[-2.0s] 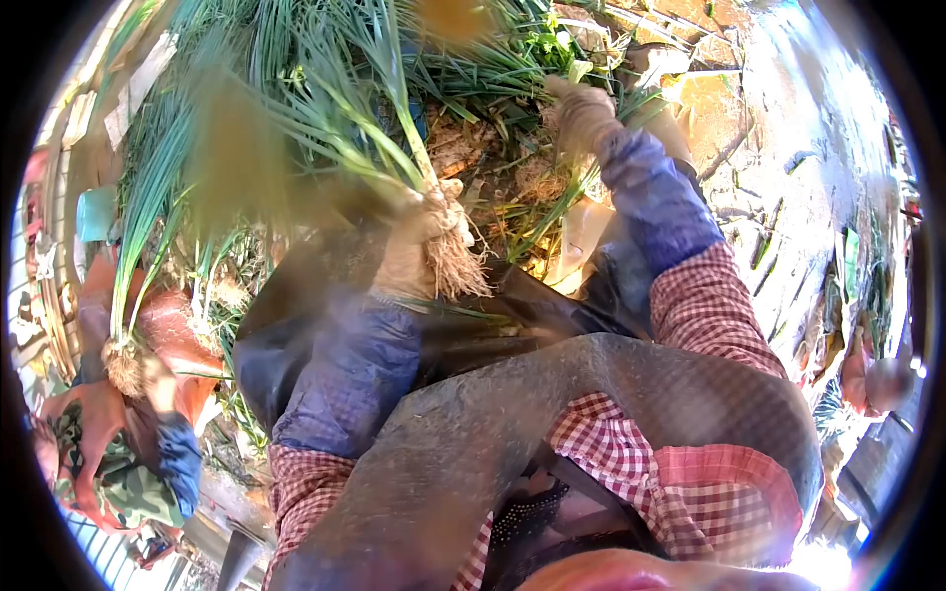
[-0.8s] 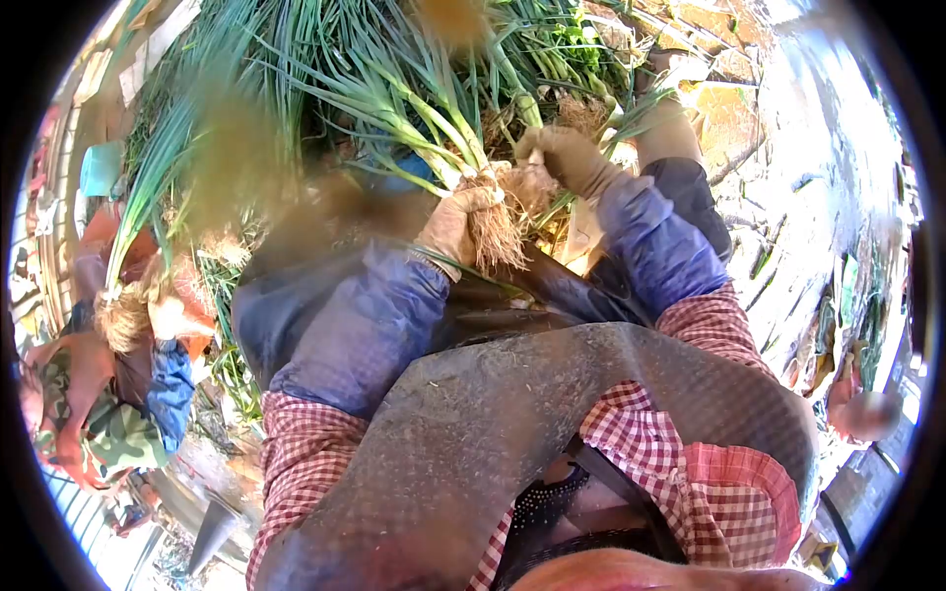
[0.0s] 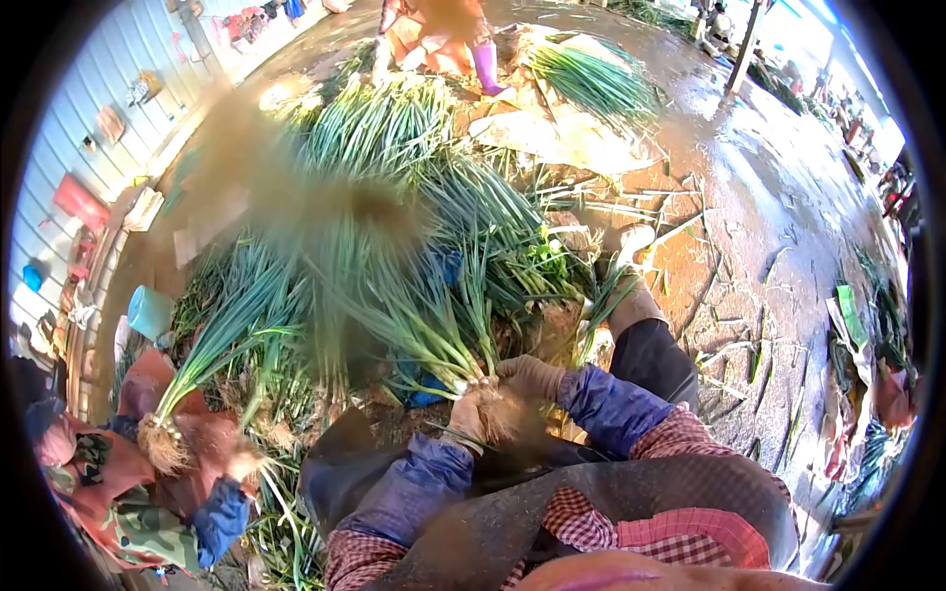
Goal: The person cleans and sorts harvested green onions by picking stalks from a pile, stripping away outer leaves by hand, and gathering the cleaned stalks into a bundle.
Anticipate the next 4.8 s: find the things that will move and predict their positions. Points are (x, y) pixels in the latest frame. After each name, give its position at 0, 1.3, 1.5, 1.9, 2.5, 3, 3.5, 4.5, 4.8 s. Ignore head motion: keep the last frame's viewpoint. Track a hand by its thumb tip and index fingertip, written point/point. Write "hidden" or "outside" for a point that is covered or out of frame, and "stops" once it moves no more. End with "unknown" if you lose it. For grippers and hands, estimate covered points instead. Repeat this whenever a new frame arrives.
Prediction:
bunch of green onions: (438, 340) (433, 348) (433, 354) (442, 352) (417, 348) (421, 355) (424, 348) stops
green onion stalk: (482, 325) (468, 309) (470, 332) (474, 332) hidden hidden hidden hidden hidden
green onion stalk: hidden hidden hidden hidden hidden (502, 318) (496, 318) (587, 292) (562, 359)
left hand: (489, 392)/(488, 376) (481, 390)/(482, 382) (463, 384)/(473, 381) (459, 388)/(470, 382) (454, 400)/(448, 371) (470, 393)/(467, 368) (472, 391)/(474, 367) (459, 399)/(460, 370) (468, 396)/(477, 374)
right hand: (504, 386)/(488, 379) (478, 320)/(472, 341) (472, 367)/(475, 398) (478, 379)/(479, 384) (501, 393)/(511, 393) (512, 339)/(497, 341) (487, 387)/(479, 375) (572, 302)/(561, 301) (505, 384)/(500, 383)

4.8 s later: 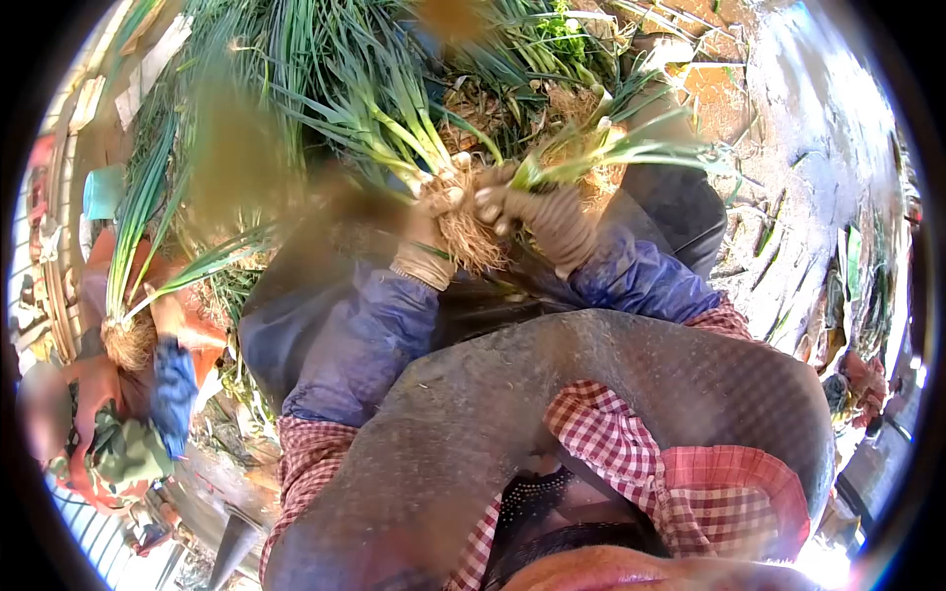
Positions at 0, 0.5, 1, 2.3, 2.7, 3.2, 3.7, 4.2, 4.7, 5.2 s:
bunch of green onions: (399, 130) (398, 129) (407, 132) (415, 133) (406, 132) (409, 129) (403, 107) (431, 110) stops
green onion stalk: (591, 158) (573, 134) (454, 75) hidden hidden hidden hidden hidden hidden hidden
left hand: (450, 194)/(464, 164) (458, 201)/(462, 166) (471, 218)/(482, 179) (477, 206)/(483, 177) (469, 195)/(472, 170) (467, 195)/(472, 172) (447, 182)/(463, 133) (479, 191)/(501, 157) (475, 186)/(492, 152) (487, 171)/(499, 142)
right hand: (505, 182)/(497, 179) (503, 147)/(487, 189) (488, 107)/(468, 98) (481, 131)/(494, 125) (486, 159)/(490, 165) (472, 156)/(468, 153) (515, 236)/(512, 224) (579, 96)/(585, 96) (560, 84)/(561, 80) (563, 89)/(563, 93)

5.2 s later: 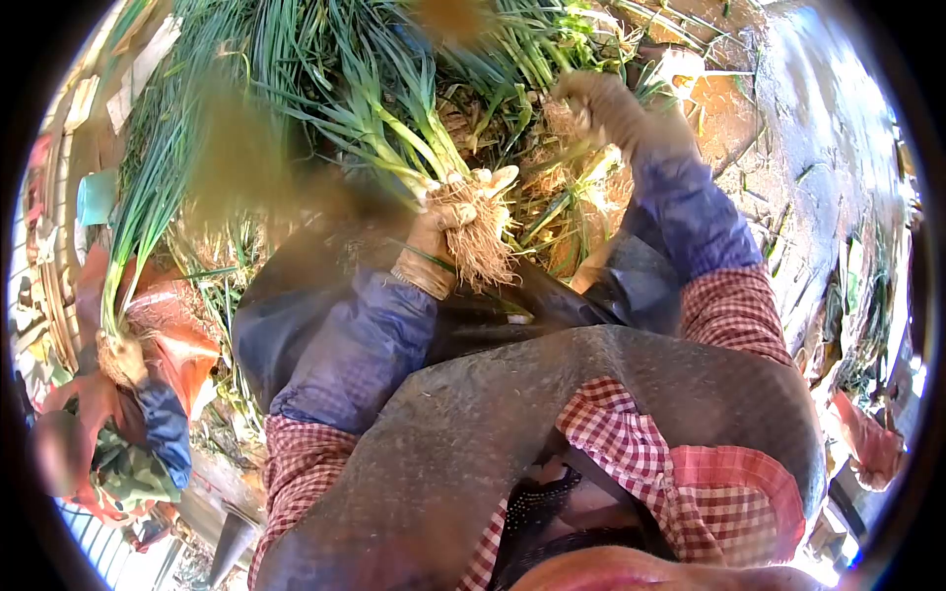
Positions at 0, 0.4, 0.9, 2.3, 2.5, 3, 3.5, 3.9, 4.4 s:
bunch of green onions: (411, 136) (408, 139) (423, 130) (426, 143) (425, 141) (425, 146) (430, 134) (420, 135) (426, 124)
left hand: (469, 209)/(486, 173) (462, 216)/(476, 177) (480, 217)/(494, 181) (498, 224)/(504, 198) (498, 227)/(510, 200) (494, 214)/(500, 197) (499, 222)/(508, 197) (478, 203)/(487, 188) (467, 200)/(475, 182)
right hand: (560, 104)/(560, 108) (561, 148)/(561, 149) (599, 117)/(604, 120) (506, 107)/(521, 115) (510, 113)/(516, 132) (615, 95)/(599, 103) (507, 153)/(512, 162) (524, 149)/(520, 153) (540, 173)/(530, 170)

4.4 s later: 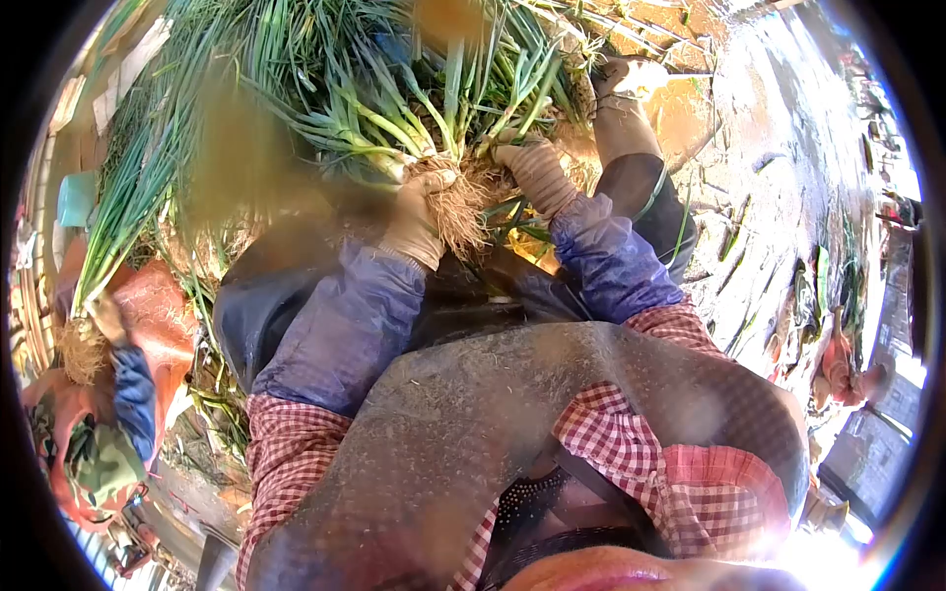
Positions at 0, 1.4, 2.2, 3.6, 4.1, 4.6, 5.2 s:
left hand: (443, 180)/(450, 165) (432, 192)/(452, 174) (438, 196)/(459, 176) (441, 177)/(453, 155) (447, 183)/(461, 173) (457, 196)/(468, 187) (423, 181)/(443, 161)
right hand: (508, 161)/(499, 159) (520, 121)/(535, 140) (502, 119)/(489, 120) (499, 128)/(486, 128) (487, 175)/(486, 173) (487, 144)/(479, 117) (536, 219)/(513, 196)

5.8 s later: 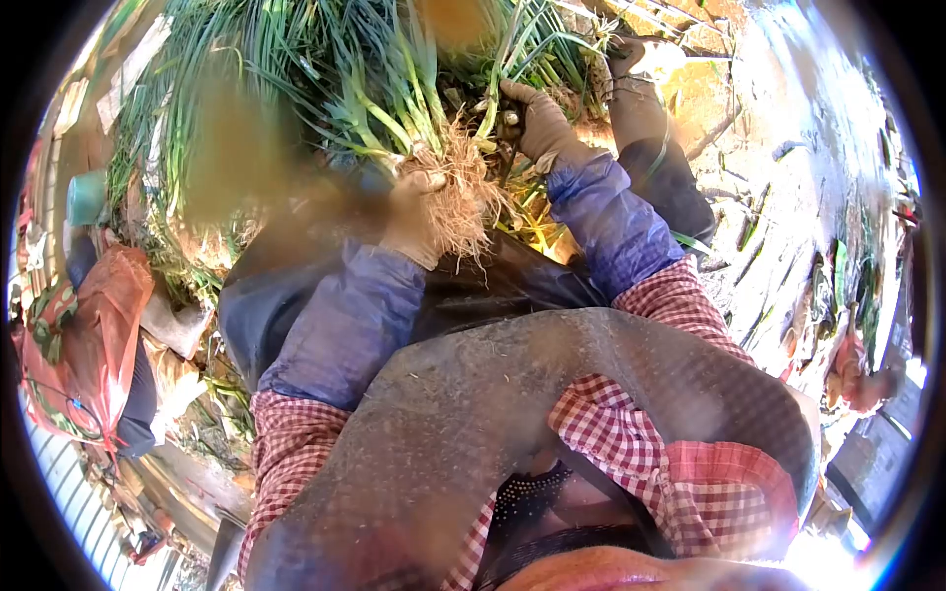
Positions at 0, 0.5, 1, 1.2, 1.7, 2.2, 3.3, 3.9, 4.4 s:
bunch of green onions: (408, 111) (404, 110) (409, 125) (407, 120) (405, 107) (385, 109) (399, 117) (409, 128) (417, 119)
left hand: (435, 180)/(457, 154) (433, 174)/(451, 154) (446, 174)/(470, 155) (439, 169)/(469, 147) (429, 174)/(461, 137) (436, 185)/(460, 166) (450, 174)/(468, 151) (481, 194)/(497, 190) (494, 190)/(496, 170)
right hand: (503, 84)/(501, 90) (508, 150)/(502, 151) (509, 219)/(497, 217) (489, 252)/(475, 253) (533, 98)/(508, 96) (494, 78)/(483, 87) (523, 213)/(511, 200) (501, 173)/(498, 179) (533, 135)/(515, 155)

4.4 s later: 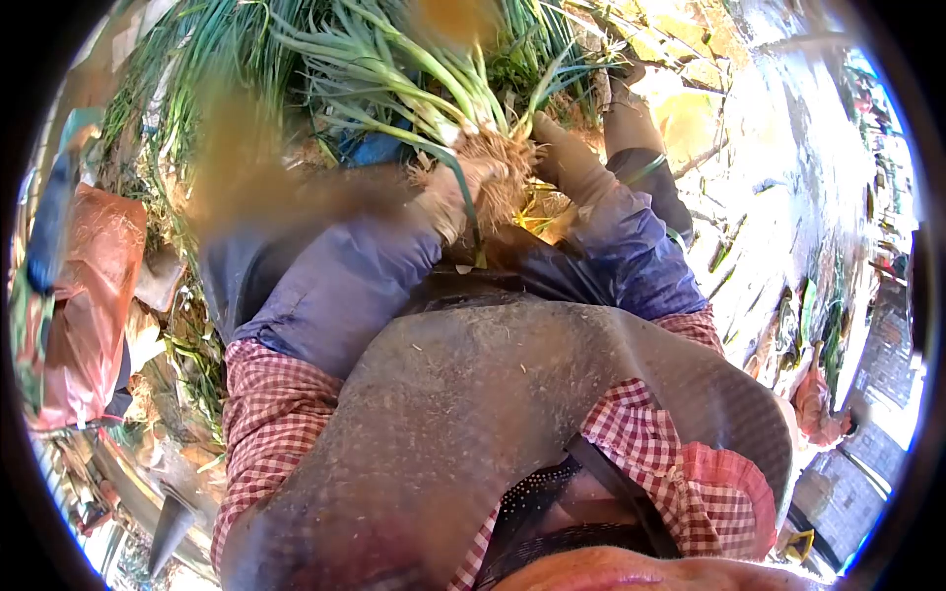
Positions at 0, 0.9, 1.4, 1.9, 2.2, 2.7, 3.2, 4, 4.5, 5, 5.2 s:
bunch of green onions: (436, 89) (574, 76) (551, 94) (533, 119) (586, 121) (593, 140) (615, 139) (708, 12) (738, 125) (561, 280) (492, 322)
left hand: (498, 162)/(501, 146) (486, 253)/(499, 228) (495, 111)/(493, 115) (579, 140)/(579, 141) (534, 126)/(516, 100) (553, 68)/(560, 68) (653, 158)/(650, 185) (665, 56)/(692, 73) (676, 283)/(673, 214) (361, 523)/(347, 477) (302, 521)/(287, 483)
right hand: (539, 121)/(517, 140) (637, 134)/(598, 113) (600, 176)/(589, 130) (582, 209)/(584, 150) (609, 205)/(620, 143) (624, 203)/(618, 153) (624, 211)/(642, 171) (685, 238)/(668, 255) (745, 256)/(655, 202) (708, 155)/(674, 111) (698, 131)/(674, 105)

